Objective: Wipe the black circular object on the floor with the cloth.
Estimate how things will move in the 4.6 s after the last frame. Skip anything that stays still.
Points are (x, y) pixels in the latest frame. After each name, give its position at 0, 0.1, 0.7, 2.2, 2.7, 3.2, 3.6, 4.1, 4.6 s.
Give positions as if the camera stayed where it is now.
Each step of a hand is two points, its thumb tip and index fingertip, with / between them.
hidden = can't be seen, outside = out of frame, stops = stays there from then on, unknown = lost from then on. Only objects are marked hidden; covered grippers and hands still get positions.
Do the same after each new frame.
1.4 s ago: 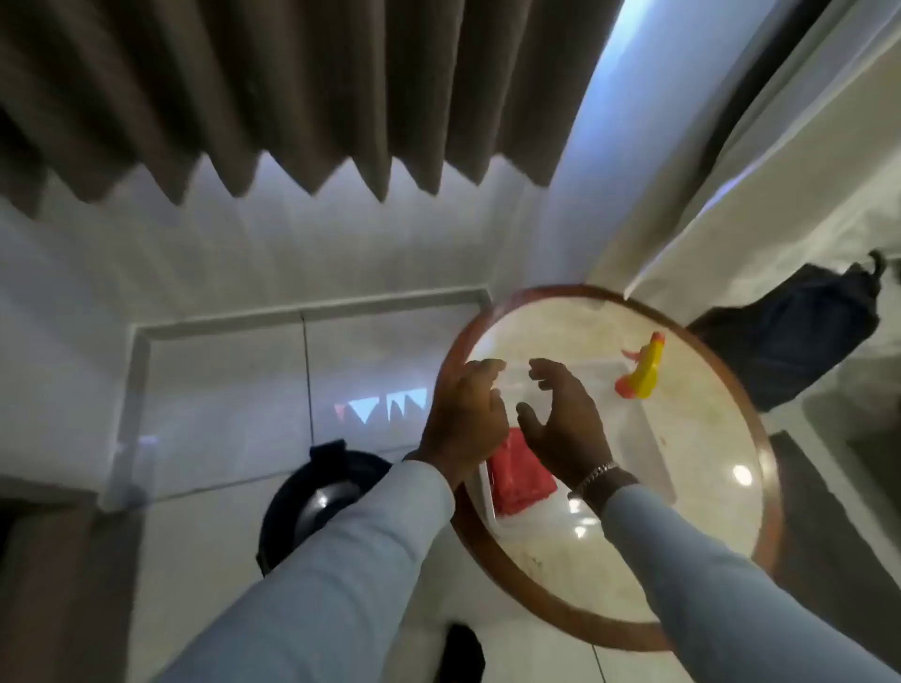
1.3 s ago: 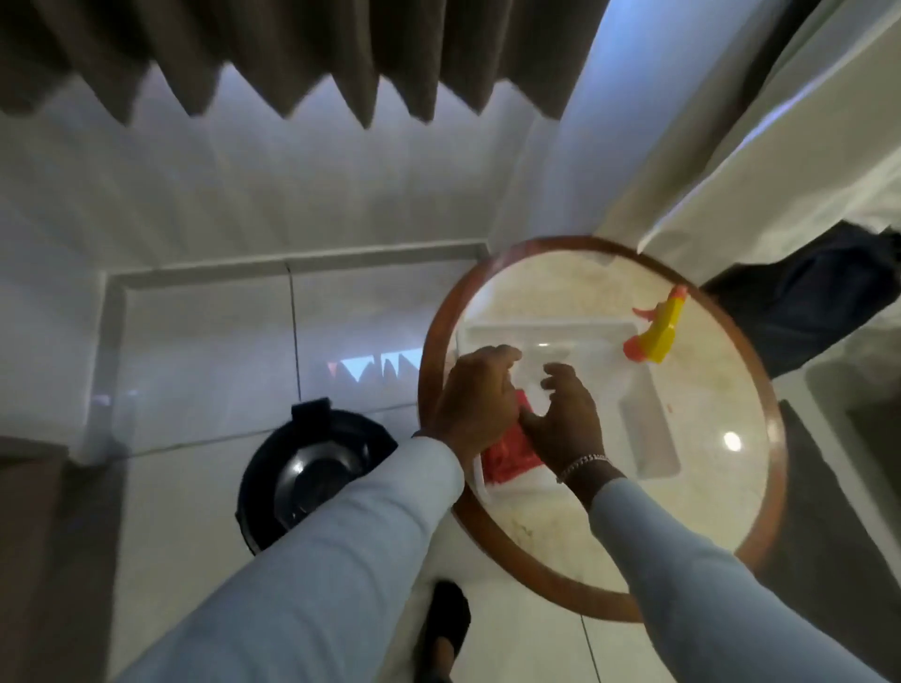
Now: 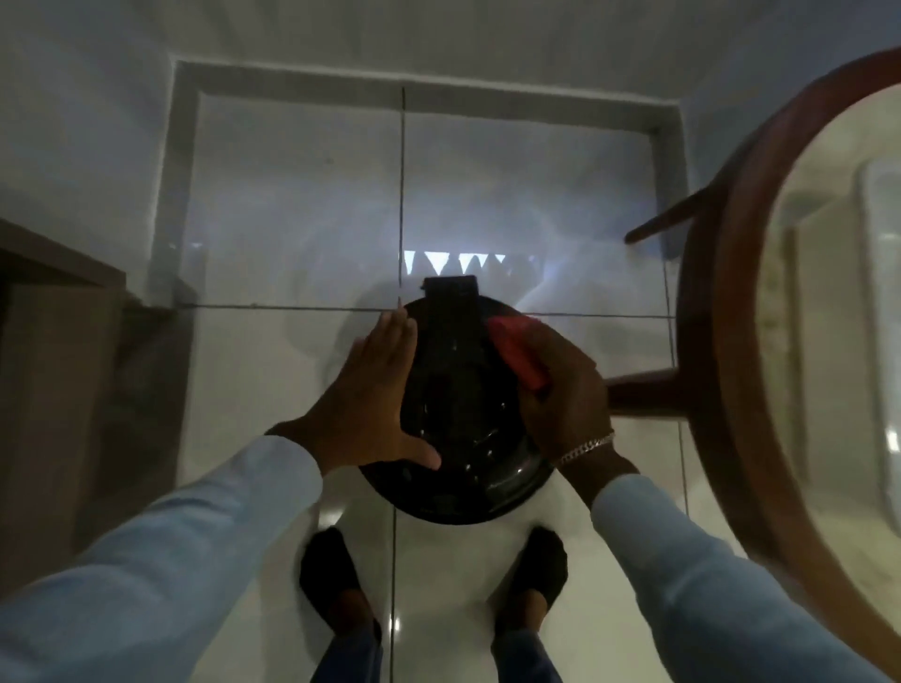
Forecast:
red cloth: (518, 351) (523, 368) (513, 390) (502, 470) (477, 474) (448, 478) (436, 379) (423, 392) (432, 337)
left hand: (446, 462)/(413, 317) (444, 469)/(420, 323) (441, 472)/(433, 332) (433, 466)/(432, 332) (435, 435)/(432, 330) (411, 371)/(426, 325) (376, 338)/(376, 312) (462, 414)/(444, 356) (482, 329)/(460, 278)
right hand: (510, 381)/(516, 331) (480, 416)/(498, 357) (469, 422)/(492, 362) (459, 490)/(499, 445) unknown

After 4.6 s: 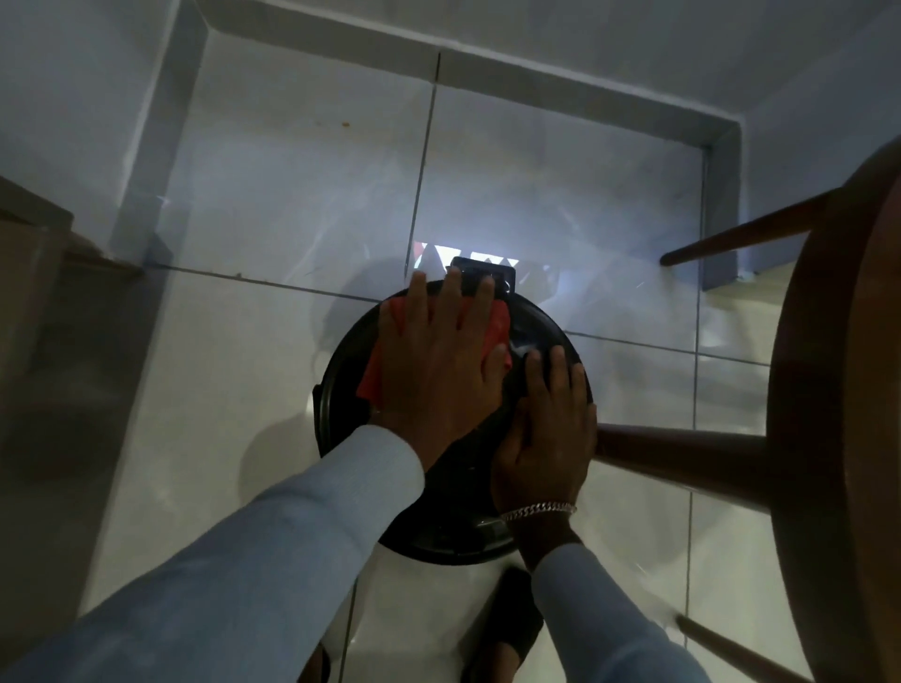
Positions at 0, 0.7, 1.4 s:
red cloth: (436, 345) (409, 473) (617, 653)
left hand: (501, 345)/(481, 278) (450, 476)/(400, 428) outside/(588, 513)
right hand: (519, 405)/(537, 356) (522, 400)/(540, 357) (747, 598)/(583, 582)

